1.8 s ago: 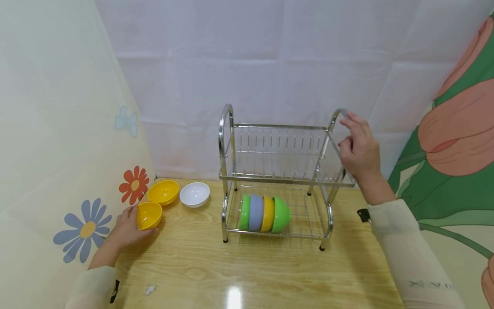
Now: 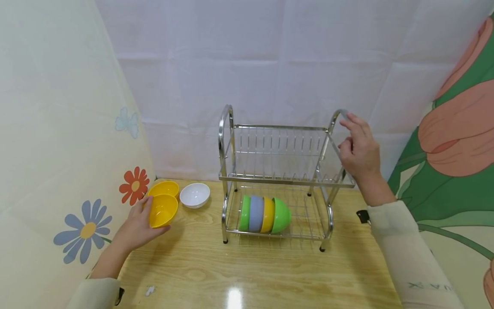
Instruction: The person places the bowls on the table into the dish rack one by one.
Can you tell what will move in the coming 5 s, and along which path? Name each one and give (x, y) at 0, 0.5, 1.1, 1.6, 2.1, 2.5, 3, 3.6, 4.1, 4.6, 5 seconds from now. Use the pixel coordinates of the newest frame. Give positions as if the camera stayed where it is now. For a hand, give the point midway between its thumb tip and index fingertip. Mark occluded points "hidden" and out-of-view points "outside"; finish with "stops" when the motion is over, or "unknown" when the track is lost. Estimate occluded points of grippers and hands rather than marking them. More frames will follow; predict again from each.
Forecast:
yellow plastic bowl: (162, 211) (168, 210) (175, 209) (182, 209) (188, 209) (195, 210) (203, 211) (211, 213) (218, 214) (225, 215) (233, 219)
left hand: (160, 214) (166, 213) (173, 211) (180, 211) (187, 210) (194, 211) (203, 213) (212, 215) (218, 216) (225, 218) (234, 221)

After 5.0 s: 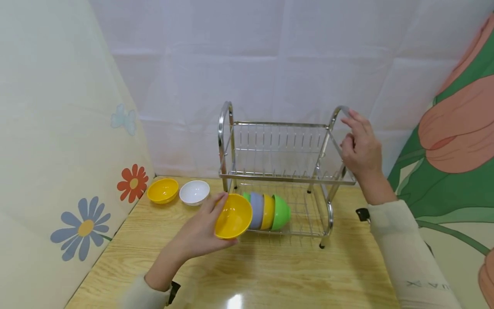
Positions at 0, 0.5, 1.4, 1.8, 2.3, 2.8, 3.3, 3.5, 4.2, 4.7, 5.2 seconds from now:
yellow plastic bowl: (233, 216) (241, 219) (255, 220) (260, 220) (265, 222) (268, 223) (272, 223) (273, 223) (275, 228) (278, 232) (286, 231)
left hand: (234, 219) (243, 221) (257, 223) (262, 223) (268, 225) (271, 226) (274, 227) (275, 227) (277, 230) (278, 235) (275, 234)
right hand: (352, 125) (350, 123) (349, 185) (310, 204) (293, 211) (285, 212) (284, 213) (284, 213) (285, 214) (287, 216) (295, 215)

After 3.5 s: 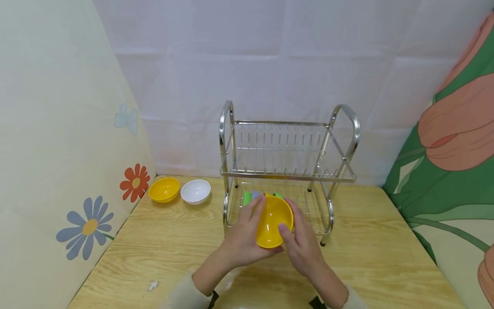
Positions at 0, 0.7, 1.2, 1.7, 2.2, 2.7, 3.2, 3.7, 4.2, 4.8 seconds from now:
yellow plastic bowl: (274, 221) (276, 226) (279, 230) (287, 229) (299, 225) (308, 219) (309, 216) (307, 215) stops
left hand: (276, 226) (278, 228) (279, 233) (276, 232) (261, 225) (242, 212) (221, 191) (216, 167) (223, 141) (234, 120)
right hand: (284, 212) (285, 212) (288, 214) (296, 213) (308, 208) (316, 204) (316, 201) (311, 199) (309, 198) (307, 197)

